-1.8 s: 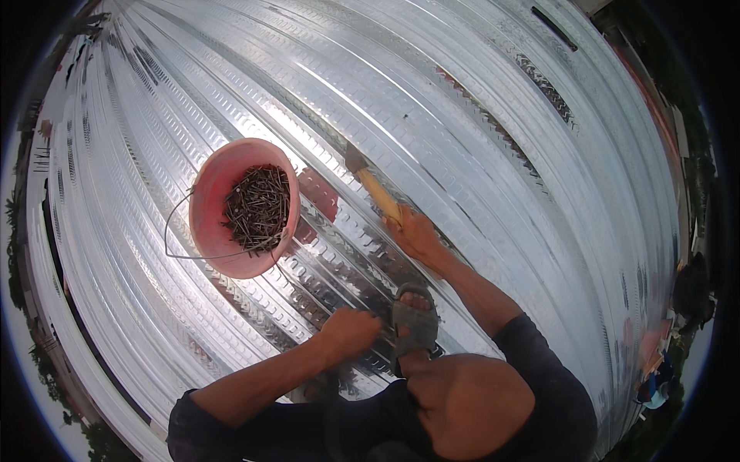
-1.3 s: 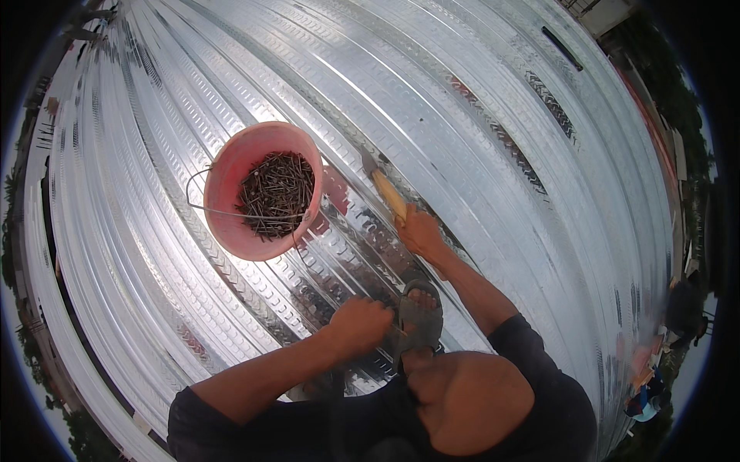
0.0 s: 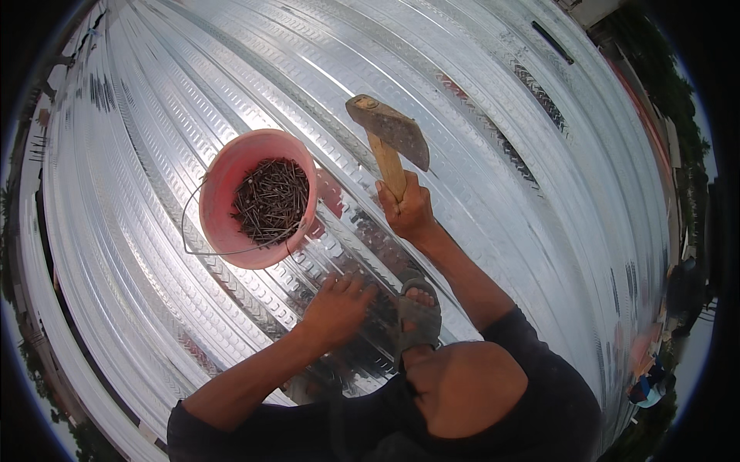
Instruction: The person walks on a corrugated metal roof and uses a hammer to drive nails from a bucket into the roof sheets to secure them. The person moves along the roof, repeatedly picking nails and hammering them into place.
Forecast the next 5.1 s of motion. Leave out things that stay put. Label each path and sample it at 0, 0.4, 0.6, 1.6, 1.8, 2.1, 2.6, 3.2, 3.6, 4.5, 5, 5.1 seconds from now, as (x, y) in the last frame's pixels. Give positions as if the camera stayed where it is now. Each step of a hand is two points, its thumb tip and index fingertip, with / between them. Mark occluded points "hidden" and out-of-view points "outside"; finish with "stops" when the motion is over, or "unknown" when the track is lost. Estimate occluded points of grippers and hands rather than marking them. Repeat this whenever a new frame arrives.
wooden-handled hatchet: (387, 152) (360, 222) (370, 216) (455, 139) (474, 93) (441, 134) (435, 131) (461, 131) (463, 190) (470, 65) (484, 106) (501, 127)
left hand: (359, 307)/(369, 288) (255, 223)/(253, 208) (277, 223)/(273, 203) (285, 226)/(282, 202) (273, 227)/(273, 202) (281, 227)/(280, 202) (279, 222)/(279, 197) (274, 224)/(275, 211) (274, 217)/(274, 215) (267, 221)/(268, 222) (264, 214)/(259, 211) (275, 212)/(267, 208)
right hand: (378, 190)/(393, 183) (374, 252)/(387, 247) (382, 247)/(395, 244) (458, 154)/(471, 156) (470, 116)/(479, 121) (449, 150)/(461, 149) (446, 151)/(460, 151) (468, 159)/(480, 162) (464, 213)/(472, 219) (468, 93)/(477, 94) (478, 129)/(487, 133) (490, 150)/(497, 154)

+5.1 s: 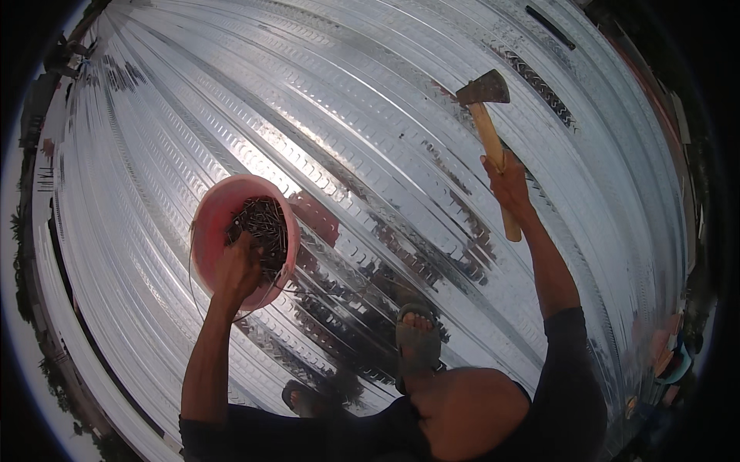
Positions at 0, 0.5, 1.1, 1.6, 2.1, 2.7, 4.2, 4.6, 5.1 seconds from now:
wooden-handled hatchet: (487, 129) (432, 201) (402, 234) (410, 225) (395, 232) (438, 240) (358, 201) (401, 123) (375, 142)
pink bucket of nails: (244, 241) (244, 241) (244, 241) (244, 241) (245, 240) (210, 238) stops
steel nail: hidden hidden hidden (219, 222) (201, 255) (149, 151) (331, 198) stops
left hand: (256, 254)/(248, 251) (260, 271)/(254, 273) (227, 262)/(225, 258) (210, 242)/(223, 240) (200, 259)/(205, 255) (161, 165)/(163, 161) (330, 202)/(327, 197) stops
right hand: (476, 159)/(486, 160) (433, 231)/(439, 231) (405, 261)/(415, 256) (409, 254)/(416, 252) (397, 264)/(406, 259) (436, 270)/(444, 268) (365, 231)/(379, 216) (348, 205)/(366, 184) (348, 213)/(364, 196)

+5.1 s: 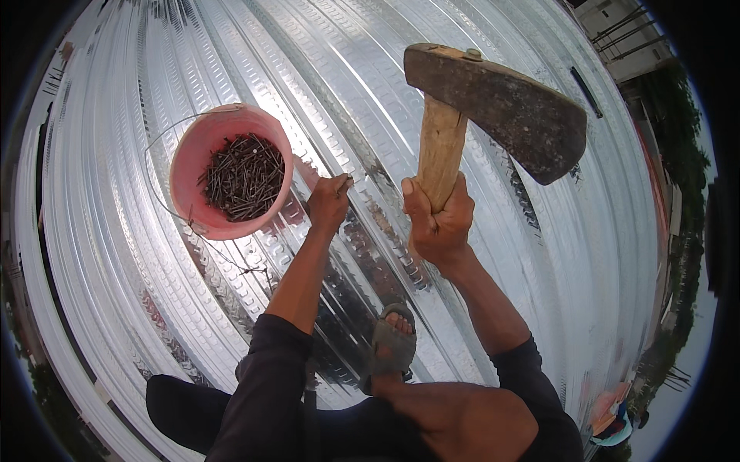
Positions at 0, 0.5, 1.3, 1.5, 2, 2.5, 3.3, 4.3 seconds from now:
wooden-handled hatchet: (445, 136) (437, 126) (381, 199) (397, 138) (381, 186) (381, 200) (375, 188) hidden
left hand: (349, 183)/(345, 179) (349, 182)/(347, 177) (352, 184)/(351, 177) (339, 191)/(339, 181) (325, 246)/(325, 236) (330, 238)/(329, 230) stops
right hand: (396, 192)/(415, 182) (401, 179)/(421, 178) (387, 229)/(402, 222) (395, 188)/(413, 183) (384, 219)/(399, 211) (389, 219)/(405, 210) (388, 222)/(402, 208) (581, 58)/(581, 53)

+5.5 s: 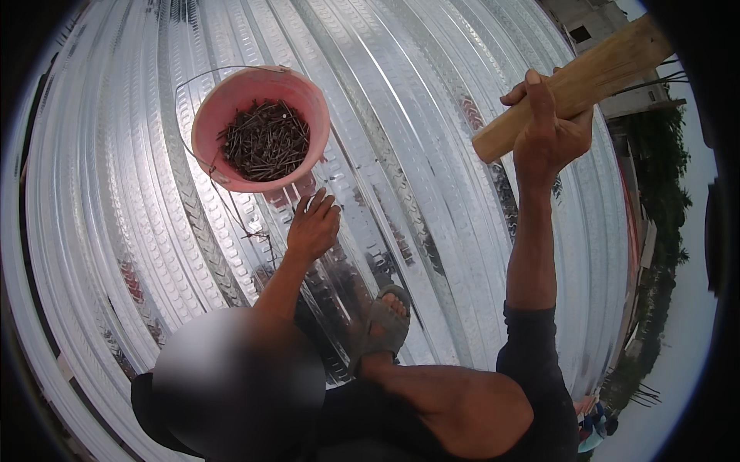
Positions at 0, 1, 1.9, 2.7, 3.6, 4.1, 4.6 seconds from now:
wooden-handled hatchet: (595, 75) (391, 197) (414, 199) (469, 413) (554, 354) (604, 320) (620, 269)
pink bucket of nails: (260, 129) (260, 129) (260, 129) (261, 126) (255, 132) (295, 101) (326, 111)
left hand: (335, 218)/(334, 210) (335, 211)/(336, 201) (332, 217)/(333, 208) (187, 143)/(189, 166) (214, 159)/(207, 173) (230, 125)/(217, 162) (263, 155)/(287, 186)
right hand: (508, 103)/(522, 103) (403, 230)/(413, 221) (417, 242)/(428, 232) (463, 432)/(466, 436) (561, 384)/(563, 390) (602, 338)/(606, 344) (624, 288)/(625, 289)

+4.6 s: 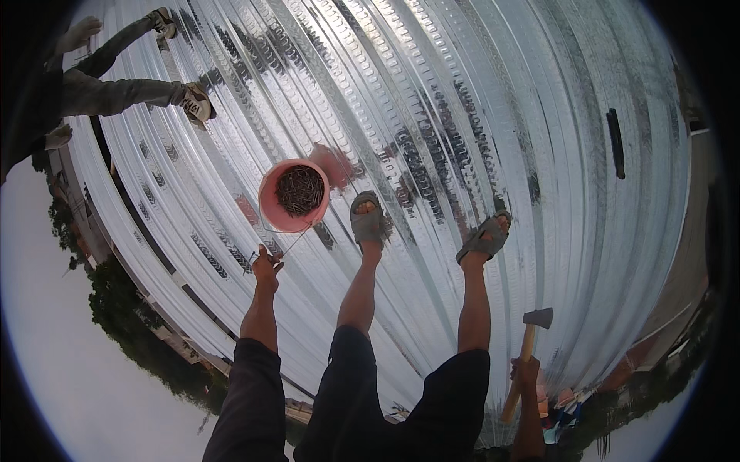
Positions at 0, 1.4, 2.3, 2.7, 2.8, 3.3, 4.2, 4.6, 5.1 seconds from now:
wooden-handled hatchet: (528, 343) (514, 358) (507, 346) (501, 344) (500, 343) (492, 347) (530, 322) (578, 300) (581, 296)
small bunch of nails: hidden hidden hidden hidden hidden hidden (339, 183) (459, 194) (482, 210)
left hand: (261, 246)/(271, 258) (311, 194)/(301, 204) (324, 190)/(323, 203) (316, 191)/(315, 203) (316, 193)/(312, 202) (312, 196)/(304, 204) (328, 174)/(336, 171) (459, 185)/(463, 192) (495, 216)/(494, 216)
right hand: (515, 360)/(516, 362) (504, 372)/(507, 372) (493, 362)/(495, 365) (485, 361)/(490, 366) (485, 360)/(489, 365) (481, 361)/(484, 366) (521, 342)/(523, 345) (565, 321)/(568, 323) (571, 317)/(574, 320)

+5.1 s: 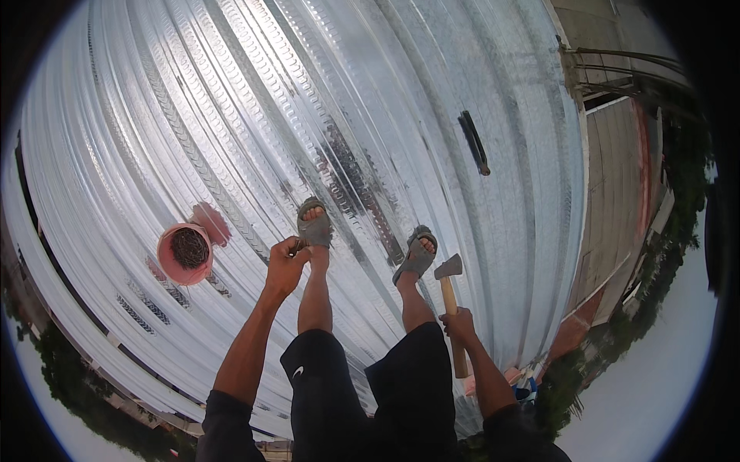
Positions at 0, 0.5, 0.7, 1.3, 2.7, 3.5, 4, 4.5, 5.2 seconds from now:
wooden-handled hatchet: (449, 296) (445, 212) (411, 190) (420, 166) (371, 174) (413, 166) (394, 164) (386, 162) (404, 170)
small bunch of nails: (297, 247) (341, 224) (355, 214) (339, 159) (350, 158) (352, 158) (350, 160) (345, 158) (305, 164)
left hand: (309, 251)/(311, 250) (351, 223)/(348, 221) (363, 212)/(360, 208) (345, 158)/(344, 154) (351, 155)/(352, 149) (350, 159)/(351, 152) (350, 159)/(351, 153) (340, 159)/(342, 153) (305, 165)/(310, 163)
right hand: (441, 317)/(446, 319) (443, 237)/(447, 237) (410, 214)/(414, 212) (413, 195)/(418, 191) (373, 194)/(383, 188) (381, 191)/(389, 185) (377, 188)/(387, 184) (379, 184)/(387, 181) (387, 189)/(396, 180)

